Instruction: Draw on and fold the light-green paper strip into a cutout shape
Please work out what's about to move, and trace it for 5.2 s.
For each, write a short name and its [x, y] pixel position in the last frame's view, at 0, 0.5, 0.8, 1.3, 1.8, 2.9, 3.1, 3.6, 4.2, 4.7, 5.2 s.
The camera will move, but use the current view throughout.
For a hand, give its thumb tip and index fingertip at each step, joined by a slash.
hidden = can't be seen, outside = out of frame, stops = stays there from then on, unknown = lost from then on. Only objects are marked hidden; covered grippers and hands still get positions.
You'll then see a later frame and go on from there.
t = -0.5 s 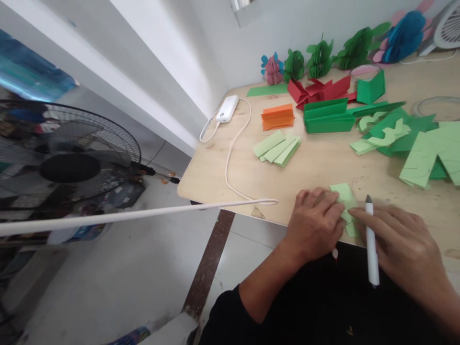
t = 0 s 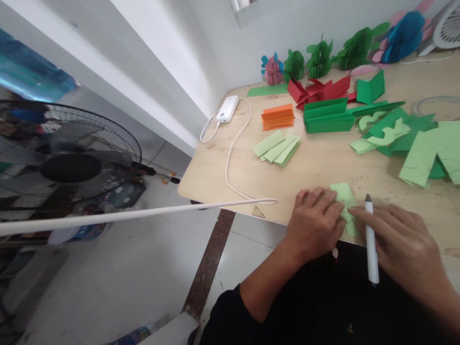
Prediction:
left hand: [343, 217]/[341, 208] [342, 218]/[340, 208] [343, 218]/[339, 209] [343, 217]/[341, 207] [342, 217]/[338, 206] [337, 210]/[331, 206] [335, 204]/[330, 204] [336, 198]/[331, 201] [344, 210]/[336, 203] [347, 212]/[340, 202] [345, 211]/[341, 202]

